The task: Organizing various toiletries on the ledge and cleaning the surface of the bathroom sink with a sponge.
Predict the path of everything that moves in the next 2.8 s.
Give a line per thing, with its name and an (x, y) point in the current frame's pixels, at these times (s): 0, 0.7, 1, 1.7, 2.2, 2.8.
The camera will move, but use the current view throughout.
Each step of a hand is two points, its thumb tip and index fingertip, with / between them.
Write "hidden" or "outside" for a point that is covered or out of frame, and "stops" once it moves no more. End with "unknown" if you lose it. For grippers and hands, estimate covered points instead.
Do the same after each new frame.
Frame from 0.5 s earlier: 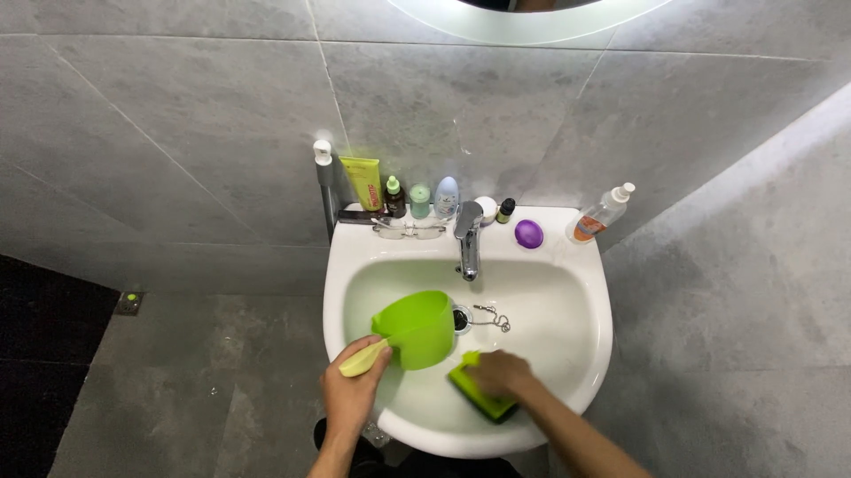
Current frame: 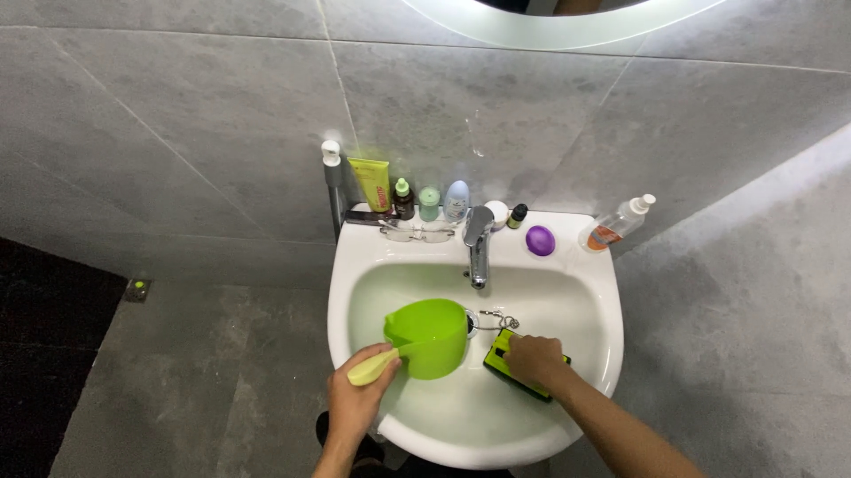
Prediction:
green plastic water dipper: (425, 339) (426, 313) (434, 317) (516, 337) (523, 331) (462, 333)
green and black scrub sponge with handle: (524, 365) (475, 359) (475, 359) (467, 362) (422, 338) (389, 323)
left hand: (392, 369)/(387, 354) (414, 394)/(434, 372) (422, 410)/(431, 399) (454, 370)/(466, 330) (418, 341)/(413, 340) (387, 341)/(386, 335)
right hand: (505, 355)/(522, 358) (488, 355)/(481, 386) (437, 343)/(415, 368) (541, 400)/(528, 412) (572, 368)/(568, 362) (505, 348)/(504, 335)

